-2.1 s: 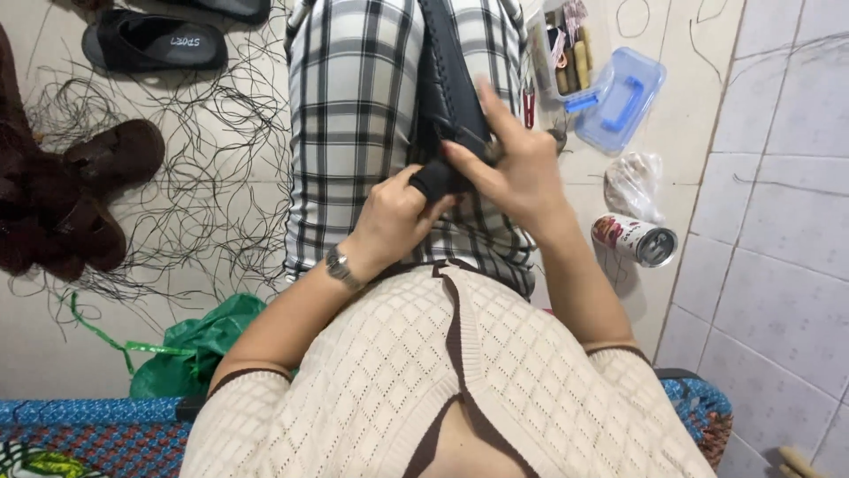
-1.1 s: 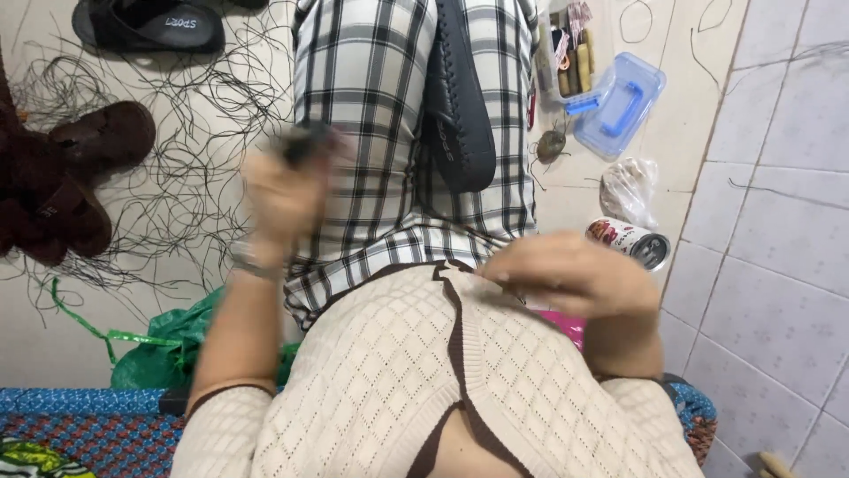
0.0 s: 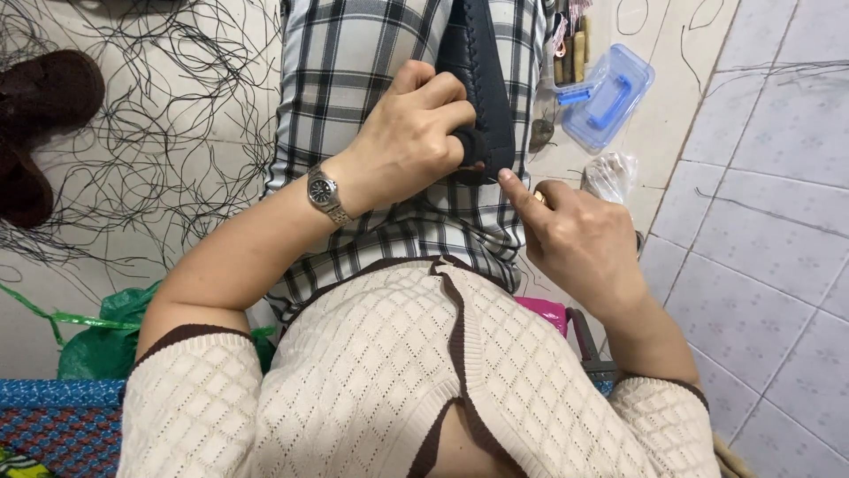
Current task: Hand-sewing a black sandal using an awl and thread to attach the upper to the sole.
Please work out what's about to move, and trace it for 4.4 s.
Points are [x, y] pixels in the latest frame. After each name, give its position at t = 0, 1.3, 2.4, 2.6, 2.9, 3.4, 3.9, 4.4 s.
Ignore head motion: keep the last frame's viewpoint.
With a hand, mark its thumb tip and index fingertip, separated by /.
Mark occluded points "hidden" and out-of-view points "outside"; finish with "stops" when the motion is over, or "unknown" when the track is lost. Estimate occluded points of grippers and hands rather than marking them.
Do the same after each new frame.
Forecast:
wooden-handled sewing awl: [533, 197] [511, 190] [506, 200] [507, 201] [508, 195] [508, 188] [509, 192] [543, 227]
left hand: [453, 137]/[441, 149] [448, 132]/[440, 145] [409, 231]/[415, 228] [415, 259]/[426, 259] [372, 210]/[355, 215] [440, 210]/[432, 203] [450, 183]/[449, 167] [461, 193]/[459, 172]
right hand: [532, 199]/[504, 173] [513, 190]/[498, 174] [506, 202]/[502, 194] [507, 201]/[504, 196] [505, 196]/[502, 189] [506, 192]/[505, 179] [506, 195]/[504, 182] [510, 225]/[509, 207]

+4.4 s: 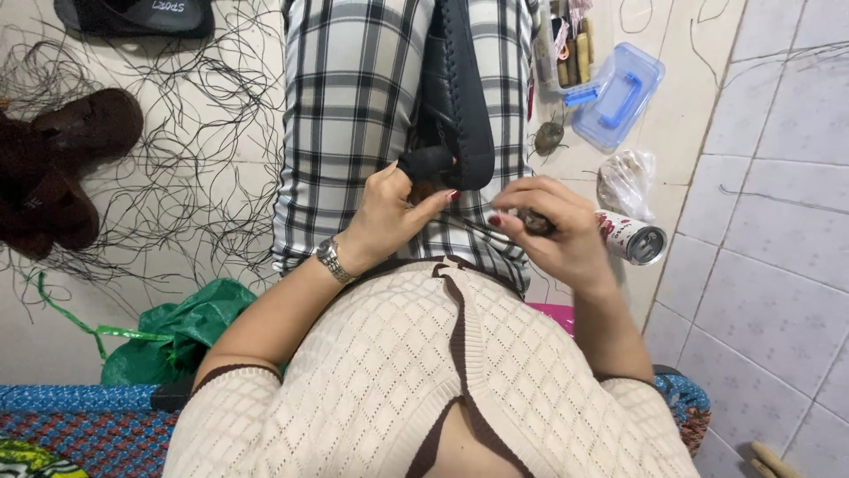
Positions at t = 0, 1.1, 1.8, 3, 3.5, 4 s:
black sandal with stitched edge: [458, 93] [453, 72] stops
wooden-handled sewing awl: [531, 220] [549, 182] [521, 175] outside [689, 195] [592, 217]
left hand: [449, 192]/[445, 172] [450, 178]/[452, 170] [456, 175]/[454, 178] [447, 181]/[451, 161] stops
right hand: [498, 220]/[496, 203] [518, 187]/[521, 190] [490, 184]/[495, 183] outside [641, 195]/[652, 146] [548, 218]/[544, 216]

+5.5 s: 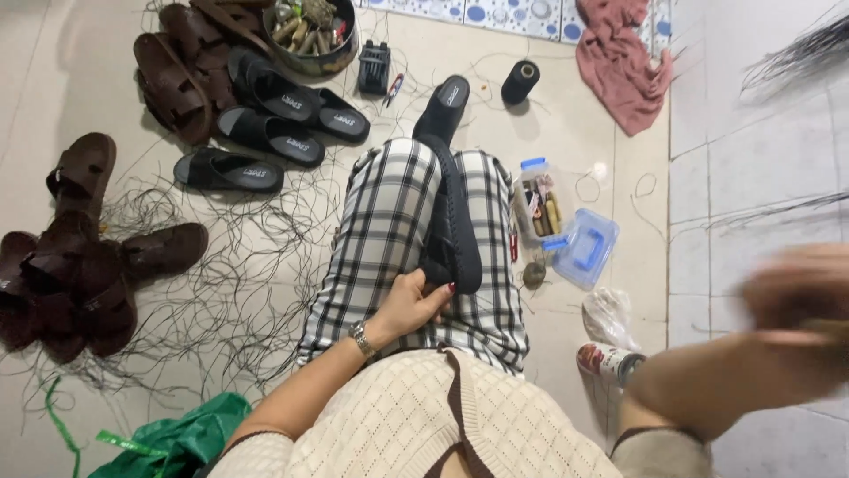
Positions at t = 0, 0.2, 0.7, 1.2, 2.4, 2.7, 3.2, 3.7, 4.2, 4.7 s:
wooden-handled sewing awl: [809, 325] [558, 319] [540, 317] [529, 329] [672, 357] [615, 317] [508, 309] [507, 320] [496, 301] [495, 295]
left hand: [446, 291]/[448, 294] [446, 293]/[447, 297] [446, 292]/[448, 292] [439, 302]/[441, 300] [336, 265]/[333, 274] [398, 275]/[397, 272] [451, 286]/[430, 305] [274, 247]/[266, 257] [437, 269]/[425, 273] [445, 258]/[434, 266]
right hand: [707, 325]/[725, 270] [510, 338]/[526, 259] [504, 325]/[507, 292] [495, 333]/[494, 330] [670, 323]/[665, 323] [605, 298]/[609, 276] [474, 298]/[479, 309] [506, 330]/[481, 304] [499, 311]/[469, 288] [501, 310]/[477, 289]

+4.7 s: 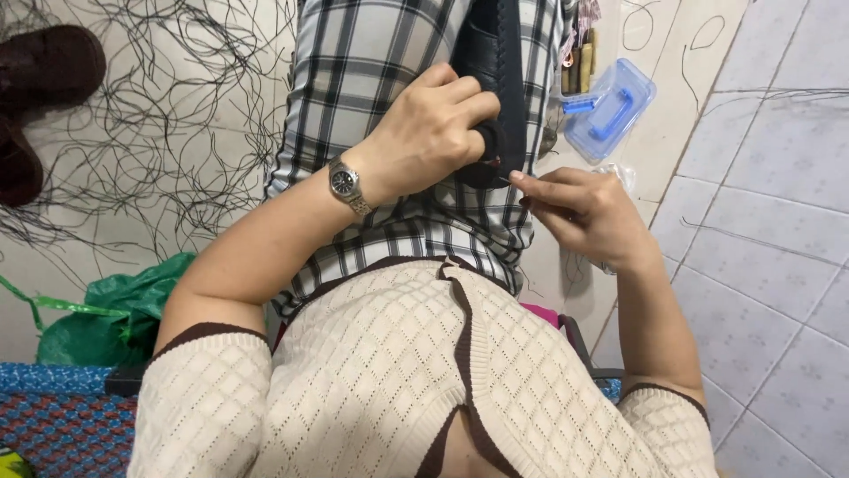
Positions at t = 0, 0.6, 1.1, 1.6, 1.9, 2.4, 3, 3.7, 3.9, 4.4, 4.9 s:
black sandal with stitched edge: [491, 88] [485, 91] [489, 92] [489, 92] [489, 92] [487, 95] [498, 90] [456, 84] [446, 117] [429, 117] [424, 118]
wooden-handled sewing awl: [533, 190] [521, 187] [517, 202] [514, 199] [512, 200] [574, 236] [611, 205] [528, 217] [472, 214] [461, 207] [458, 204]
left hand: [475, 135]/[458, 146] [466, 135]/[446, 147] [448, 212]/[429, 208] [431, 195]/[445, 184] [445, 199]/[451, 179] [451, 206]/[470, 162] [478, 203]/[456, 185] [465, 190]/[429, 187] [445, 202]/[407, 203] [434, 203]/[394, 206] [441, 209]/[399, 206]
right hand: [537, 209]/[513, 181] [519, 200]/[506, 178] [513, 207]/[514, 193] [514, 198]/[517, 193] [511, 198]/[513, 193] [547, 237]/[546, 205] [570, 197]/[573, 202] [527, 216]/[505, 182] [476, 212]/[447, 186] [462, 205]/[430, 181] [463, 201]/[430, 186]

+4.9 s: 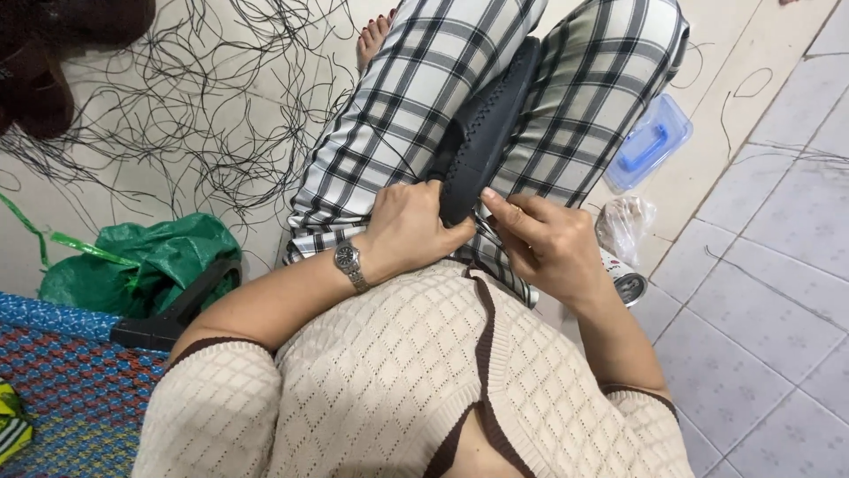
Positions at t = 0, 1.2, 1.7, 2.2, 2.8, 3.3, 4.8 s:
black sandal with stitched edge: [486, 130] [480, 133] [470, 130] [470, 133] [463, 126] [465, 126] [495, 124]
wooden-handled sewing awl: [501, 220] [494, 218] [478, 221] [471, 205] [447, 215] [453, 212] [483, 181]
left hand: [480, 222]/[435, 210] [459, 224]/[422, 209] [452, 214]/[416, 204] [450, 216]/[412, 205] [439, 212]/[410, 202] [444, 210]/[409, 192] [376, 169]/[381, 157]
right hand: [505, 219]/[479, 197] [478, 221]/[478, 205] [456, 197]/[450, 186] [474, 210]/[467, 188] [454, 191]/[431, 162] [453, 187]/[432, 158] [473, 186]/[478, 136]

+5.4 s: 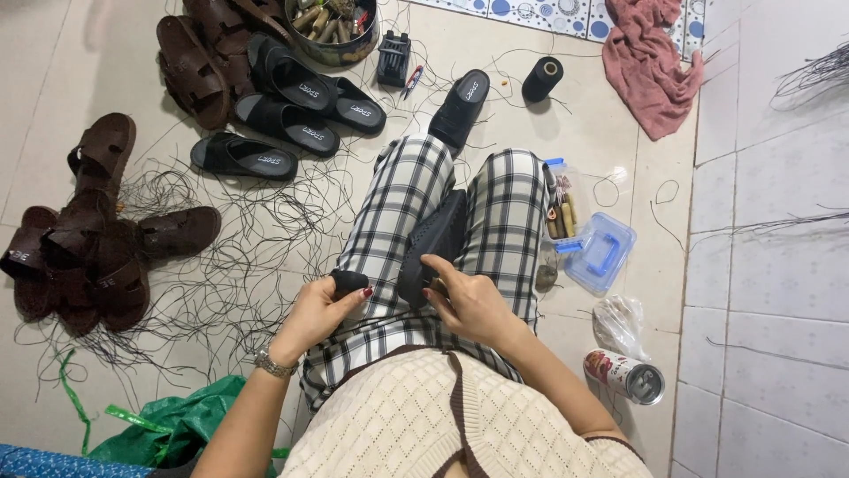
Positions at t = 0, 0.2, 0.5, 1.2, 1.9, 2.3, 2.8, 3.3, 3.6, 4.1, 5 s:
black sandal with stitched edge: [434, 246] [434, 245] [434, 244] [434, 244] [415, 243] [420, 241] [420, 241] [423, 244] [423, 250] [429, 254] [420, 249]
wooden-handled sewing awl: [438, 284] [438, 285] [439, 287] [438, 286] [423, 293] [430, 307] [474, 304] [475, 301] [460, 311] [457, 311] [451, 311]
left hand: [360, 298]/[364, 288] [361, 298]/[363, 289] [360, 300]/[362, 296] [365, 294]/[370, 289] [387, 307]/[382, 292] [411, 301]/[390, 290] [410, 292]/[392, 281] [412, 296]/[393, 278] [421, 303]/[400, 274] [403, 295]/[390, 261] [428, 308]/[398, 312]
right hand: [431, 291]/[423, 255] [432, 292]/[424, 255] [432, 292]/[424, 255] [431, 289]/[422, 256] [423, 295]/[409, 258] [442, 309]/[421, 273] [445, 309]/[448, 287] [456, 296]/[455, 288] [443, 314]/[445, 299] unknown

